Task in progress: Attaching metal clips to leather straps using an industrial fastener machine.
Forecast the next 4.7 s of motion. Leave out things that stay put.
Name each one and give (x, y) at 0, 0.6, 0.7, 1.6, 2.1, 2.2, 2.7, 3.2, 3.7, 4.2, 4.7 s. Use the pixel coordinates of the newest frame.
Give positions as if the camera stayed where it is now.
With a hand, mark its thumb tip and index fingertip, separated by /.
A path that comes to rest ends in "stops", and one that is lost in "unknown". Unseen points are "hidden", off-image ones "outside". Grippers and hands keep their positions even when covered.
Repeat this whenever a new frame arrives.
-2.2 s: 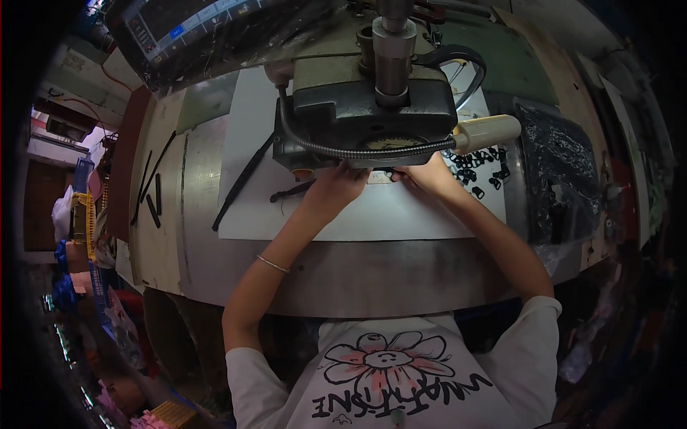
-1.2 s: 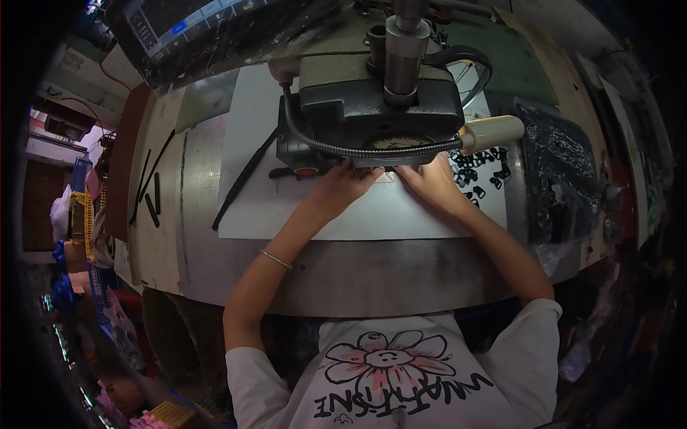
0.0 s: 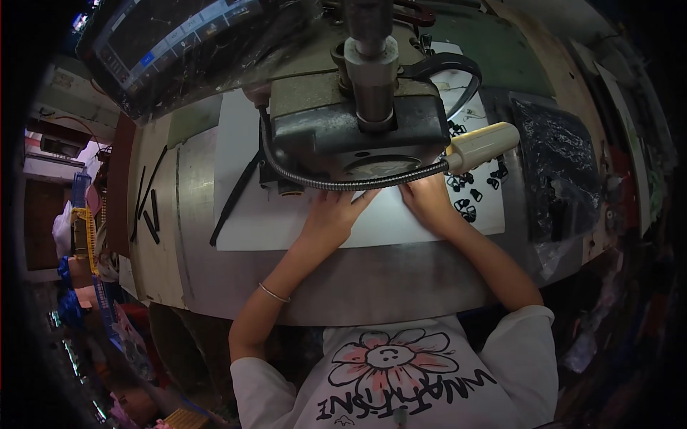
black strap: (236, 193) (236, 193) (236, 193) (236, 193) (218, 214) (220, 215) (292, 208) (292, 207) (292, 207) (293, 210) (324, 215)
small black clip: (470, 213) (470, 213) (470, 213) (470, 213) (470, 213) (475, 215) (446, 212) (395, 217) (387, 229) (391, 218) (399, 199)
left hand: (344, 208)/(378, 184) (350, 202)/(373, 181) (358, 196)/(367, 176) (290, 191)/(289, 185) (262, 180)/(258, 171) (268, 182)/(264, 180) (342, 195)/(329, 189) (385, 212)/(385, 212) (379, 228)/(375, 230) (349, 205)/(341, 198) (388, 200)/(382, 196)
right hand: (399, 178)/(397, 172) (395, 179)/(393, 171) (394, 177)/(391, 170) (402, 239)/(399, 232) (490, 212)/(491, 209) (476, 216)/(481, 213) (443, 218)/(451, 211) (404, 216)/(397, 198) (392, 231)/(388, 226) (396, 215)/(398, 219) (403, 204)/(411, 205)

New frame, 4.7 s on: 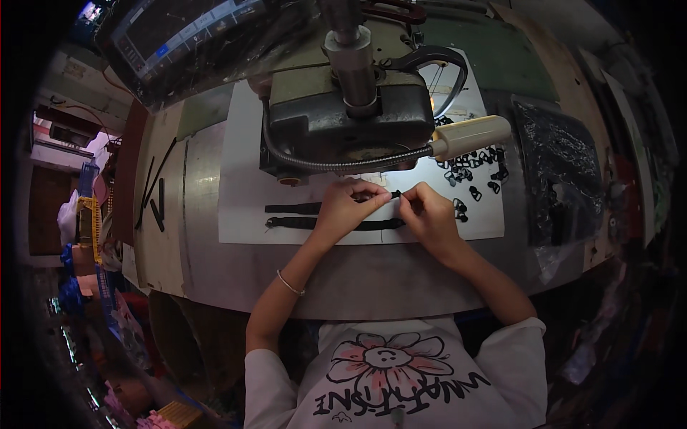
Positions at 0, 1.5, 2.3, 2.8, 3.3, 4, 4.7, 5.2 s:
black strap: (322, 207) (319, 208) (314, 186) (313, 182) (271, 180) hidden hidden (345, 195)
small black clip: (396, 194) (385, 201) (385, 171) (385, 172) hidden hidden hidden (382, 185)
left hand: (387, 197)/(381, 193) (384, 207)/(381, 197) (363, 180)/(370, 169) (366, 183)/(375, 172) (360, 195)/(377, 172) (348, 197)/(371, 173) (363, 192)/(368, 174) (368, 197)/(363, 186)
right hand: (401, 201)/(409, 202) (394, 202)/(394, 198) (391, 168)/(400, 166) (395, 169)/(404, 152) (394, 176)/(396, 169) (397, 172)/(398, 160) (394, 172)/(397, 167) (386, 183)/(385, 182)

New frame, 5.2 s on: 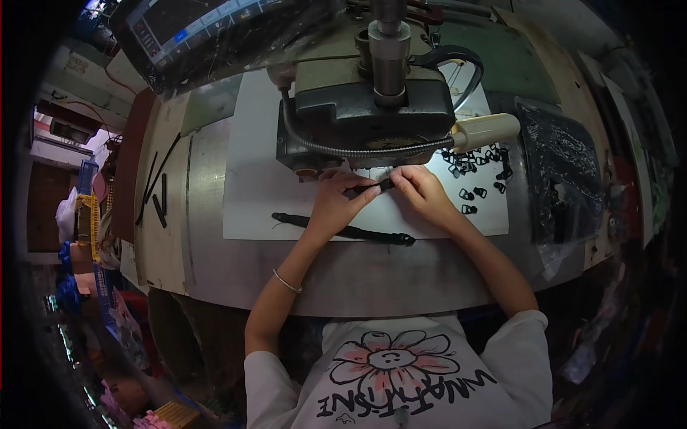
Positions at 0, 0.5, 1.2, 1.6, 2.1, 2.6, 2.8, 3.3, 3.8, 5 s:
black strap: (354, 191) (326, 186) (301, 214) (356, 206) (340, 206) (341, 206) (341, 206) (342, 207) (336, 205) (332, 203)
small black clip: (391, 182) hidden hidden hidden (281, 206) stops
small black clip: (469, 209) (469, 209) (469, 209) (469, 209) (445, 196) (414, 203) (410, 218) (416, 215) (405, 205) (403, 193)
left hand: (376, 194)/(371, 184) (361, 209)/(353, 203) (278, 245)/(284, 250) (299, 203)/(289, 202) (389, 209)/(385, 204) (409, 202)/(407, 207) (408, 215)/(402, 221) (397, 212)/(392, 201) (395, 212)/(391, 202) (394, 198)/(388, 193)
right hand: (394, 181)/(393, 180) (384, 219)/(391, 217) (302, 176)/(306, 169) (411, 209)/(416, 200) (450, 202)/(451, 194) (423, 205)/(418, 196) (415, 218)/(411, 212) (423, 215)/(425, 213) (412, 208)/(410, 205) (410, 202)/(414, 201)

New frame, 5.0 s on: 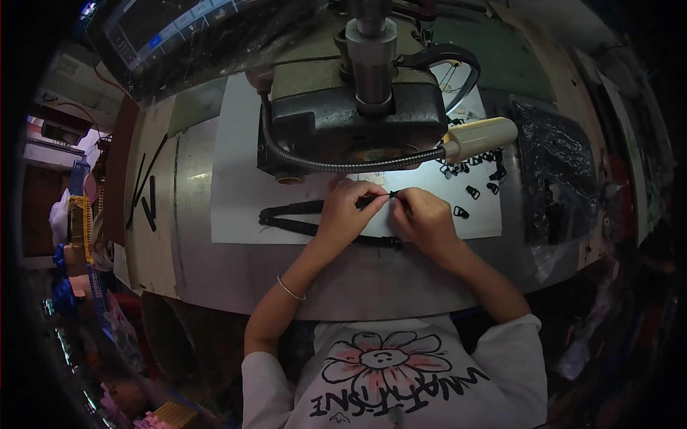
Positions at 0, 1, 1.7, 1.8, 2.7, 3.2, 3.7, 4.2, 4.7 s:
black strap: (320, 206) (315, 200) (307, 192) (306, 192) (308, 189) (310, 186) (312, 185) (319, 182) (319, 182)
small black clip: (393, 194) (391, 187) (382, 169) (382, 168) hidden hidden hidden hidden hidden
left hand: (384, 199)/(378, 194) (363, 195)/(364, 183) (350, 185)/(372, 168) (351, 186)/(371, 169) (364, 187)/(367, 164) (370, 171)/(359, 155) (361, 175)/(364, 165) (350, 193)/(368, 171) (354, 194)/(366, 171)
right hand: (400, 203)/(405, 202) (390, 183)/(388, 187) (387, 164)/(398, 165) (391, 170)/(402, 166) (390, 169)/(394, 166) (389, 167)/(391, 164) (389, 168)/(392, 165) (392, 171)/(395, 166) (392, 168)/(397, 158)

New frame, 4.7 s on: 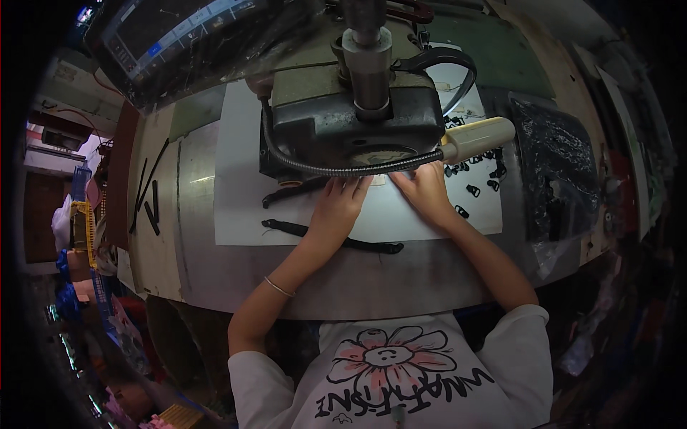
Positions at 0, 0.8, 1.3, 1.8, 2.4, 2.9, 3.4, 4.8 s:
black strap: (321, 183) (313, 181) (311, 186) (307, 198) stops
small black clip: (265, 203) (262, 187) (258, 176) (261, 195) (261, 195) hidden hidden hidden
small black clip: hidden (387, 174) (376, 187) hidden hidden hidden hidden hidden
left hand: (356, 195)/(368, 172) (364, 189)/(365, 173) (365, 197)/(360, 189) (216, 188)/(214, 183) (176, 351)/(170, 349) (224, 368)/(220, 365) (221, 344)/(231, 351) (245, 330)/(243, 346)
right hand: (393, 169)/(398, 158) (391, 169)/(392, 168) (382, 181)/(382, 181) (397, 239)/(387, 216) (366, 229)/(375, 207) (284, 285)/(284, 273) (283, 284)/(284, 279) (295, 284)/(295, 279)

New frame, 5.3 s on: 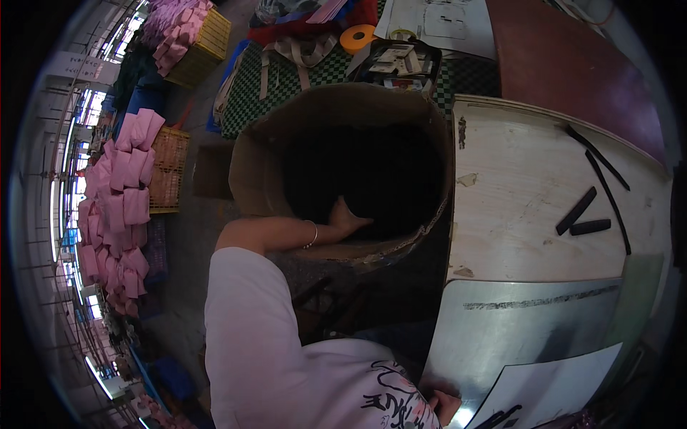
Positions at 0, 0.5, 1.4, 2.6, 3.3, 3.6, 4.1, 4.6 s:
bundle of black straps: (360, 208) (354, 196) (323, 161) (565, 336) (556, 337) stops
bundle of black straps: hidden hidden hidden hidden hidden hidden (392, 214) (354, 205)
left hand: (370, 219)/(344, 193) (363, 208)/(351, 196) (326, 155)/(335, 140) (576, 329)/(558, 299) (363, 226)/(380, 225) (370, 220)/(387, 217) (378, 219)/(382, 215) (340, 194)/(356, 190)
right hand: (429, 397)/(433, 389) (433, 396)/(435, 390) (359, 208)/(390, 172) (600, 324)/(602, 311) (469, 349)/(487, 337) (465, 347)/(482, 335) (469, 347)/(477, 336) (467, 344)/(475, 333)

